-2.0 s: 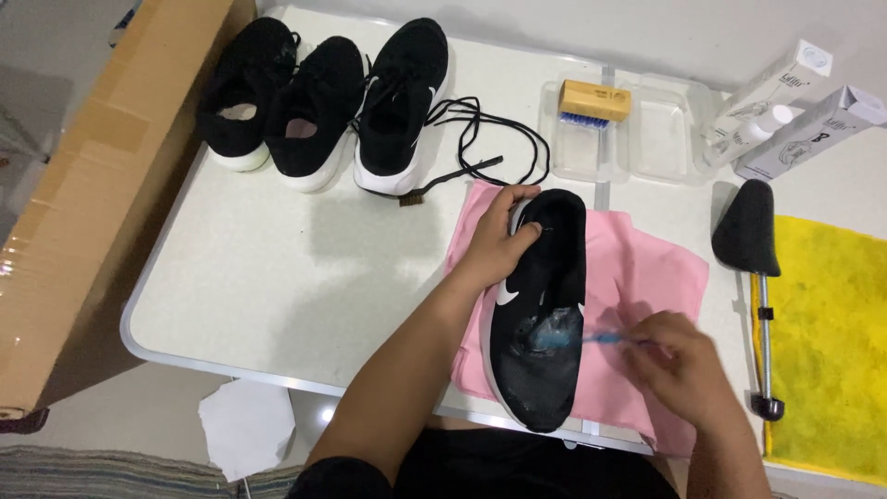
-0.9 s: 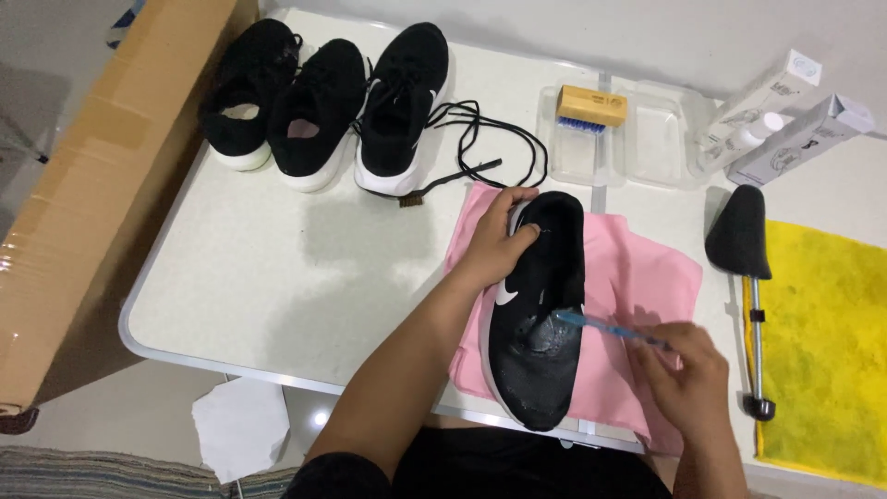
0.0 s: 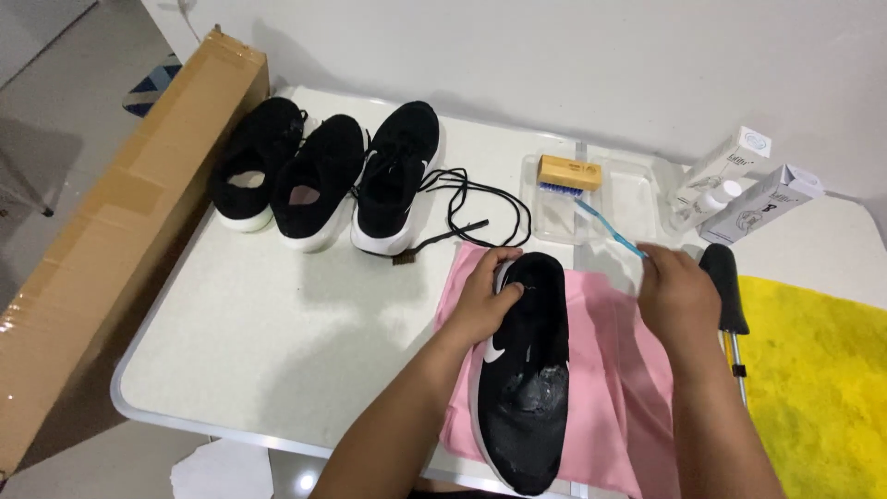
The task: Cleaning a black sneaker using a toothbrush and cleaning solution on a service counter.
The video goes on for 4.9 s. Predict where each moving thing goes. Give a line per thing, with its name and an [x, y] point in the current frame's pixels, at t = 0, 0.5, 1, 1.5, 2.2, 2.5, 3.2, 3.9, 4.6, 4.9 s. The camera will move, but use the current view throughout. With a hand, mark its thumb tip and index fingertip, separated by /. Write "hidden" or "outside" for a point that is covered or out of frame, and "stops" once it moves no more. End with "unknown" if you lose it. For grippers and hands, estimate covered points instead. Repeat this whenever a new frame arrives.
blue toothbrush: [614, 233] [603, 210] [602, 205] [620, 231] [623, 381] [581, 395] [582, 363] [591, 401] [593, 437] [572, 455]
right hand: [652, 257]/[643, 243] [622, 244]/[617, 240] [622, 234]/[618, 236] [655, 242]/[642, 237] [657, 397]/[661, 394] [612, 403]/[616, 400] [610, 359]/[620, 359] [619, 406]/[626, 404] [627, 445]/[619, 436] [591, 452]/[593, 452]

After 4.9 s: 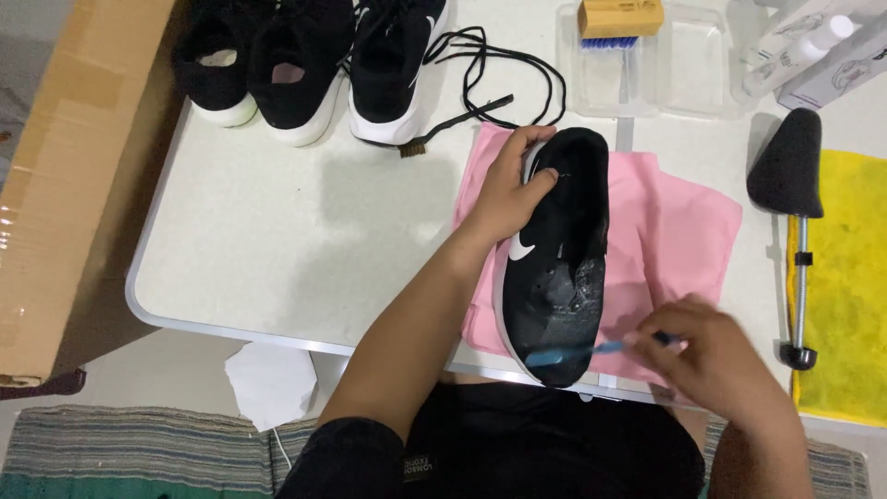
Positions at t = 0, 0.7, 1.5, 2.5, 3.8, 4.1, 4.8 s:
blue toothbrush: [604, 348] [648, 370] [597, 368] [631, 361] hidden hidden hidden
right hand: [626, 345]/[628, 345] [686, 370]/[688, 373] [631, 373]/[632, 374] [666, 375]/[660, 366] [788, 387]/[717, 396] unknown

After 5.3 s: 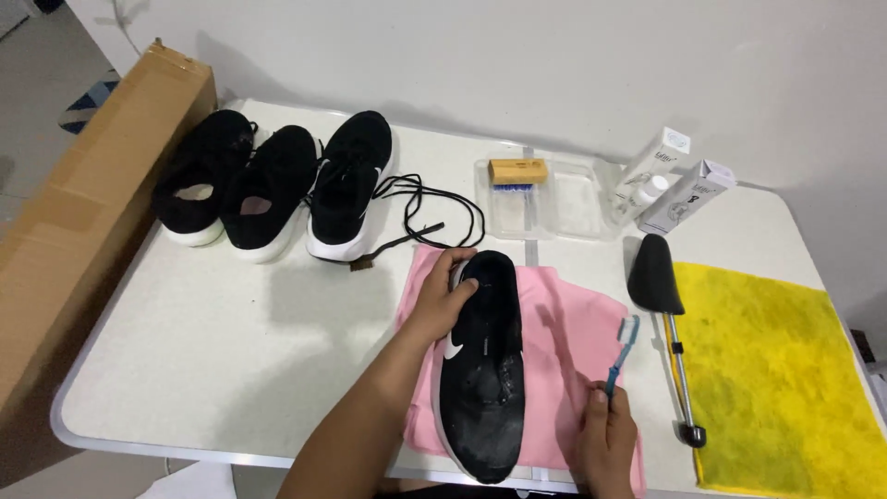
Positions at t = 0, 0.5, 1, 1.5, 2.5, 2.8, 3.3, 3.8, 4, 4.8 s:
blue toothbrush: [619, 358] [604, 354] [592, 352] [585, 354] [584, 352] [582, 354] [606, 331] [557, 209] [553, 207] [595, 327]
right hand: [602, 393]/[587, 385] [593, 391]/[576, 387] [585, 392]/[572, 387] [580, 393]/[568, 387] [580, 392]/[568, 387] [580, 394]/[568, 383] [606, 375]/[610, 357] [575, 229]/[574, 230] [574, 229]/[574, 229] [621, 338]/[621, 335]

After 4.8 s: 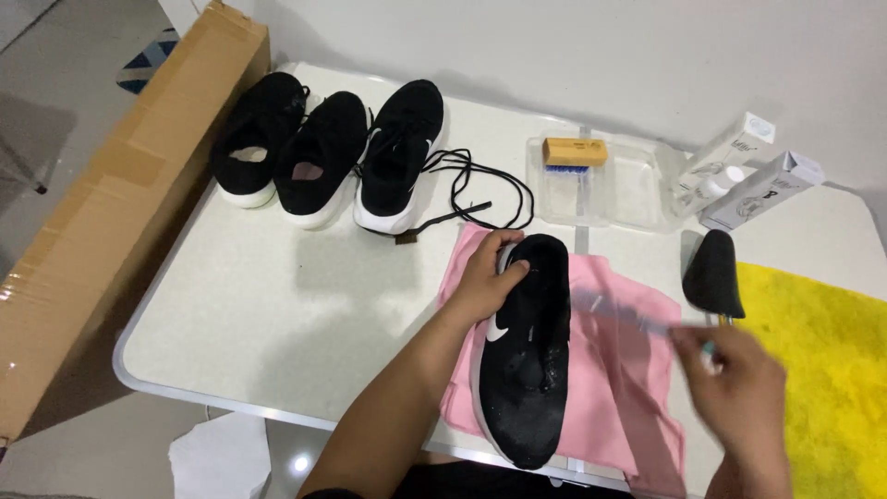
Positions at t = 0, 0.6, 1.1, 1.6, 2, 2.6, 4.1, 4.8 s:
blue toothbrush: [649, 324] [582, 336] [558, 311] [604, 324] [579, 439] [602, 397] [662, 283] [592, 192]
black sneaker without laces: [524, 349] [524, 349] [525, 352] [525, 347] [530, 352] [545, 371] [538, 359] [520, 349]
left hand: [524, 263]/[521, 237] [523, 266]/[522, 239] [526, 271]/[522, 239] [534, 277]/[547, 260] [548, 316]/[546, 327] [582, 353]/[561, 345] [554, 243]/[558, 252] [562, 242]/[568, 248]
right hand: [678, 339]/[677, 336] [602, 328]/[623, 324] [576, 279]/[583, 272] [629, 314]/[651, 307] [605, 436]/[614, 423] [628, 397]/[640, 391] [688, 320]/[692, 309] [620, 207]/[609, 199]

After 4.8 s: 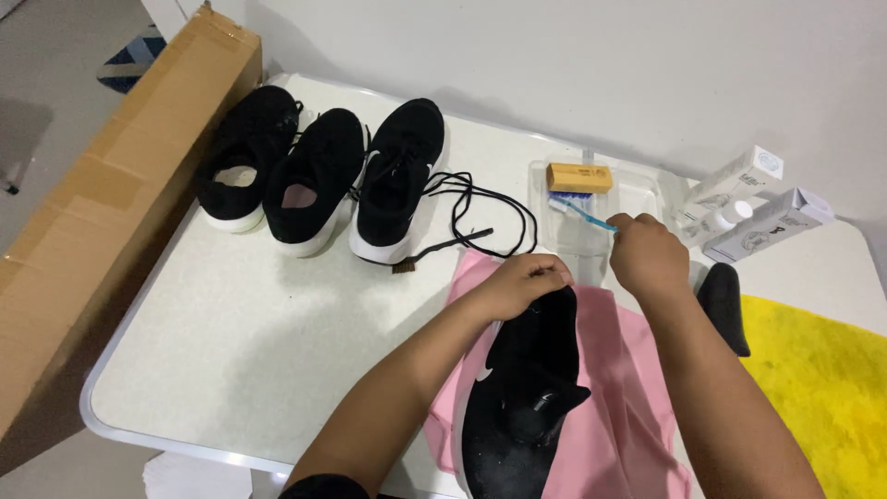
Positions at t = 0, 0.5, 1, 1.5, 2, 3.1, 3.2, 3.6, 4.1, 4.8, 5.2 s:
blue toothbrush: [596, 220] [620, 246] [657, 373] [613, 419] [621, 402] [586, 398] [574, 407] [609, 405] [614, 409] [627, 239] [624, 232]
left hand: [568, 277]/[574, 282] [572, 286]/[572, 287] [594, 373]/[539, 349] [566, 381]/[544, 390] [576, 375]/[545, 390] [573, 353]/[532, 359] [574, 354]/[534, 352] [572, 355]/[533, 363] [573, 355]/[536, 364] [569, 375]/[552, 379] [556, 383]/[550, 380]
right hand: [626, 238]/[614, 228] [666, 256]/[646, 248] [682, 405]/[675, 391] [642, 431]/[647, 422] [656, 416]/[659, 413] [623, 423]/[620, 415] [614, 426]/[613, 420] [644, 420]/[644, 412] [653, 408]/[657, 401] [664, 266]/[645, 249] [666, 253]/[648, 241]

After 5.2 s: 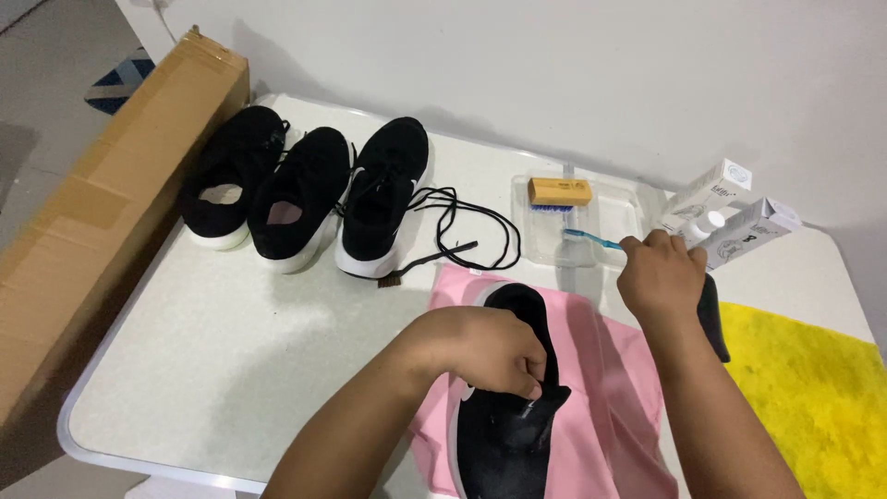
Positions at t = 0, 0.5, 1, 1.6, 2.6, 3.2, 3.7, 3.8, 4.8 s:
blue toothbrush: [604, 243] [611, 259] [631, 397] [581, 409] [571, 427] [604, 396] [607, 393] [579, 404] [615, 391]
left hand: [537, 390]/[533, 389] [538, 383]/[517, 394] [539, 366]/[530, 379] [544, 367]/[539, 379] [537, 362]/[532, 380] [510, 359]/[543, 372] [506, 346]/[542, 371] [505, 350]/[543, 371] [540, 363]/[555, 375]
right hand: [644, 262]/[627, 250] [663, 275]/[631, 256] [666, 408]/[661, 405] [615, 410]/[614, 406] [604, 418]/[600, 419] [648, 405]/[645, 410] [645, 403]/[644, 406] [619, 414]/[616, 414] [644, 396]/[635, 399]

